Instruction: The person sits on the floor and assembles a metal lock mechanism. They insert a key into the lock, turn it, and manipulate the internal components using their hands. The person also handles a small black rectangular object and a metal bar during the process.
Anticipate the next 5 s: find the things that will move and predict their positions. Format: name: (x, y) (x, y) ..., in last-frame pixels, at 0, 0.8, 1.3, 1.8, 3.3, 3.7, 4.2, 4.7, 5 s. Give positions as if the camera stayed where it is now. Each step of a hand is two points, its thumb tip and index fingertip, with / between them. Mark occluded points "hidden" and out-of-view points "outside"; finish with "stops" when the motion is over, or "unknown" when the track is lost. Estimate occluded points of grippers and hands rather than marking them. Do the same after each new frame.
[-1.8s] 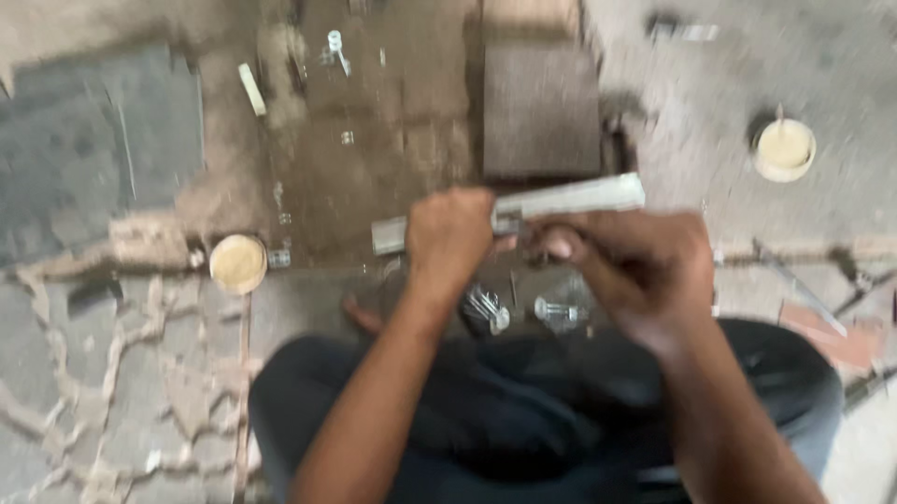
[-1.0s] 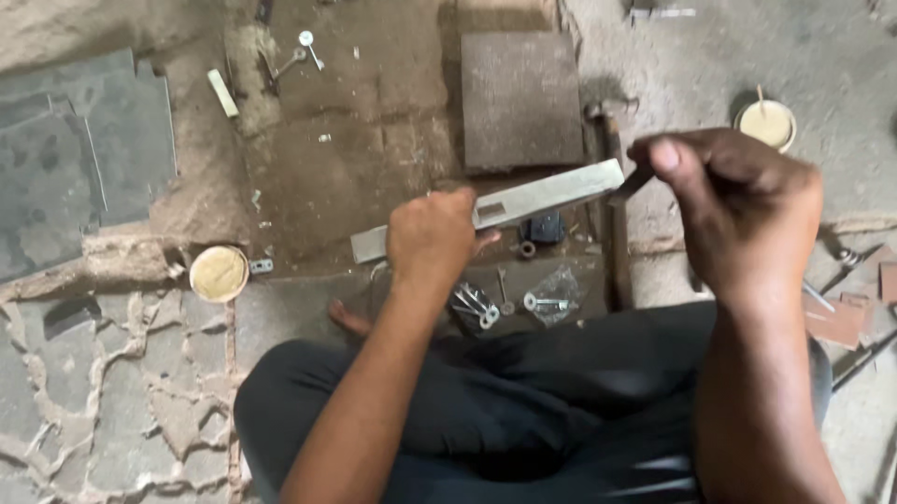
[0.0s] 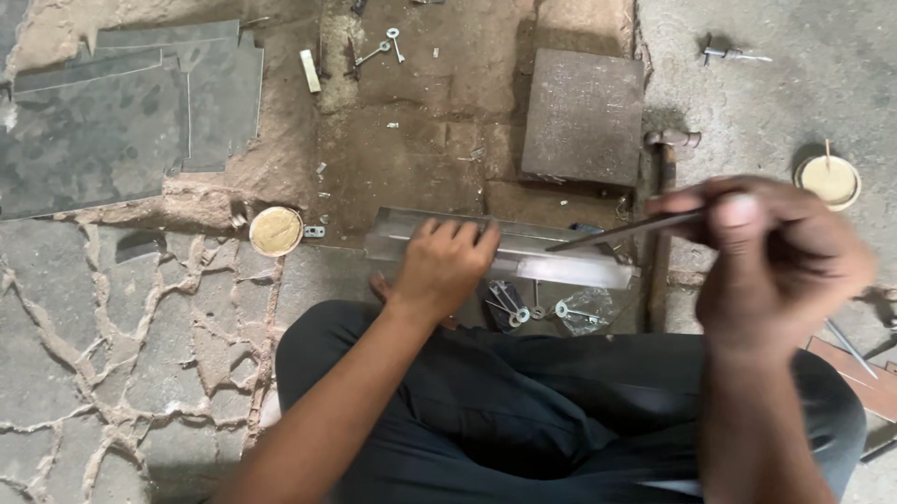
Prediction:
silver sheet-metal tray with slot: (500, 249) (495, 210) (500, 217) (507, 204) (503, 224) (505, 202) (510, 209) (506, 206) (505, 213)
thin dark metal file: (631, 230) (515, 201) (509, 212) (513, 202) (506, 223) (498, 207) (510, 217) (500, 206) (504, 209)
left hand: (476, 247)/(490, 224) (515, 242)/(469, 205) (509, 240)/(474, 209) (511, 237)/(479, 212) (506, 243)/(476, 221) (493, 209)/(479, 209) (509, 229)/(482, 210) (512, 230)/(484, 200) (512, 236)/(483, 208)
right hand: (732, 207)/(715, 210) (537, 197)/(526, 190) (530, 201)/(525, 192) (529, 202)/(523, 190) (528, 224)/(523, 208) (513, 221)/(506, 205) (528, 215)/(519, 198) (520, 194)/(516, 175) (518, 195)/(513, 179)

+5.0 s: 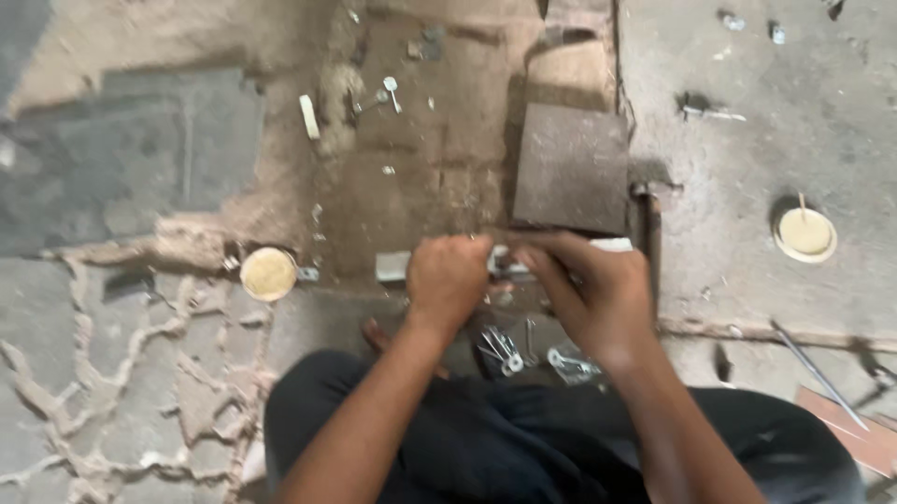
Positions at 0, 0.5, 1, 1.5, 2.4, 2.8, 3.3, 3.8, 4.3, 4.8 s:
silver sheet-metal tray with slot: (503, 260) (505, 260) (500, 249) (503, 249) (506, 248) (510, 252) (512, 246) (514, 259) (517, 254) (507, 241)
thin dark metal file: (510, 258) (506, 254) (503, 249) (534, 251) (545, 248) (513, 253) (538, 254) (532, 259) (519, 251) (509, 243)
right hand: (523, 245)/(518, 230) (516, 242)/(511, 233) (529, 255)/(516, 246) (550, 252)/(539, 236) (550, 245)/(544, 236) (536, 260)/(533, 246) (547, 257)/(542, 241) (560, 258)/(555, 251) (538, 241)/(532, 232) (534, 258)/(529, 246)

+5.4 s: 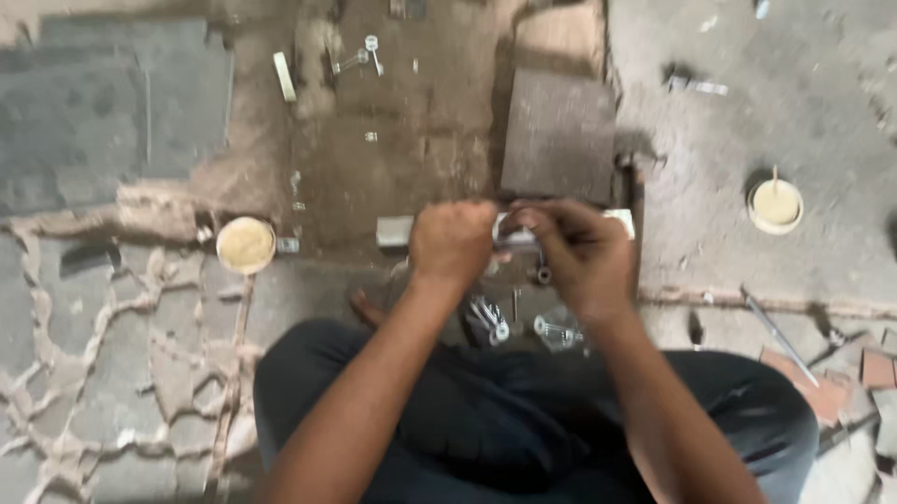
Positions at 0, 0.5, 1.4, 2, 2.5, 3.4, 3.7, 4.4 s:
thin dark metal file: (510, 224) (532, 234) (525, 224) (534, 216) (537, 241) (527, 240) (533, 245) (535, 221)
right hand: (533, 227)/(522, 219) (555, 221)/(547, 215) (541, 226)/(534, 215) (547, 227)/(540, 219) (554, 223)/(548, 213) (552, 230)/(544, 220) (552, 226)/(541, 218) (546, 232)/(535, 224)

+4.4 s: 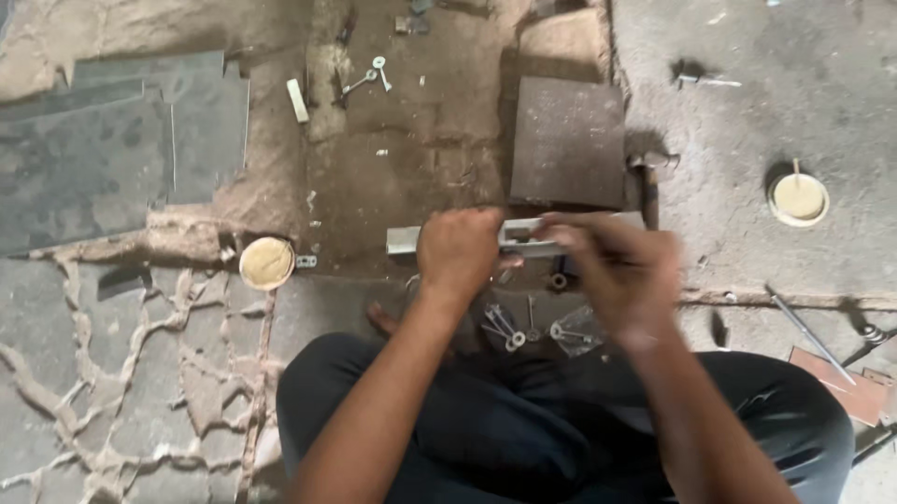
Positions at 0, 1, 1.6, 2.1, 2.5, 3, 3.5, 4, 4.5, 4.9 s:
silver sheet-metal tray with slot: (514, 234) (513, 248) (510, 244) (510, 234) (509, 249) (516, 236) (515, 235) (505, 259) (512, 239) (510, 241)
thin dark metal file: (538, 231) (514, 240) (511, 238) (515, 232) (511, 243) (519, 235) (531, 240) (532, 253) (529, 232) (544, 248)
left hand: (520, 275)/(493, 251) (517, 264)/(499, 235) (511, 264)/(493, 236) (517, 266)/(493, 240) (514, 267)/(497, 234) (518, 268)/(500, 239) (519, 266)/(491, 237) (526, 259)/(499, 231) (519, 260)/(504, 221) (523, 261)/(509, 222)
right hand: (549, 241)/(538, 233) (531, 233)/(529, 228) (531, 235)/(528, 226) (532, 239)/(525, 226) (530, 233)/(527, 216) (530, 244)/(525, 227) (543, 247)/(537, 232) (550, 237)/(547, 219) (547, 228)/(547, 220) (555, 245)/(552, 228)

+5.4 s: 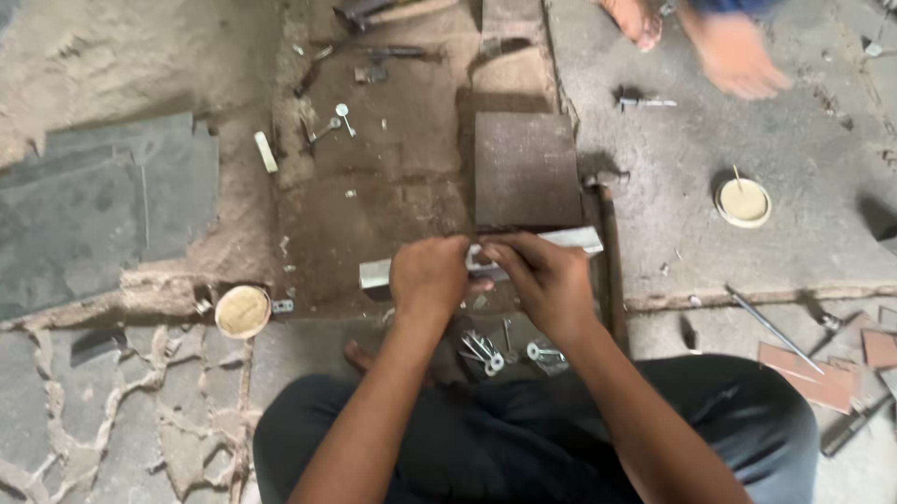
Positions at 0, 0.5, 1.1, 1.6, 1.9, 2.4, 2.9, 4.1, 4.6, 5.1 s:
silver sheet-metal tray with slot: (481, 260) (481, 242) (476, 243) (477, 256) (477, 254) (474, 261) (476, 234) (475, 242) (474, 258) (478, 263)
right hand: (498, 247)/(497, 234) (488, 262)/(480, 245) (487, 267)/(479, 254) (497, 256)/(488, 245) (491, 250)/(482, 238) (494, 257)/(488, 246) (508, 255)/(494, 245) (496, 273)/(491, 257) (511, 260)/(504, 247) (495, 261)/(490, 244)

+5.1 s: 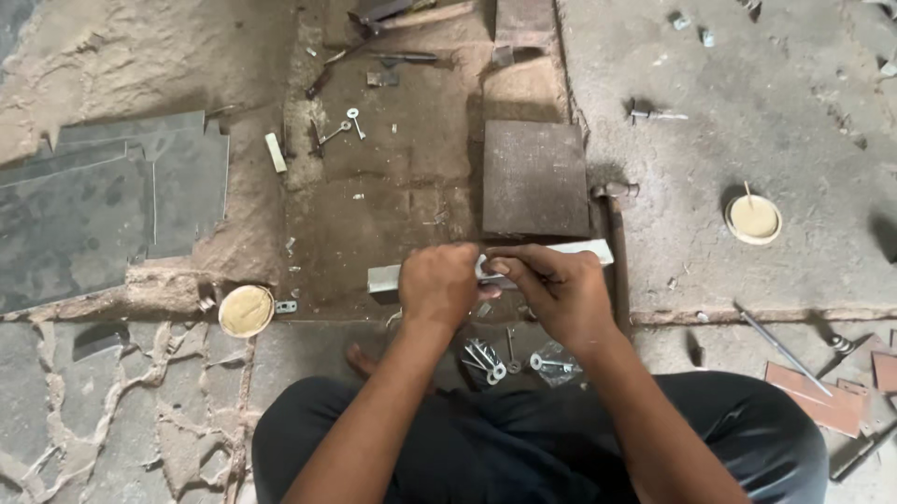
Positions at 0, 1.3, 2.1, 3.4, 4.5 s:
thin dark metal file: (489, 265) (509, 264) (496, 267) (510, 277) (488, 275)

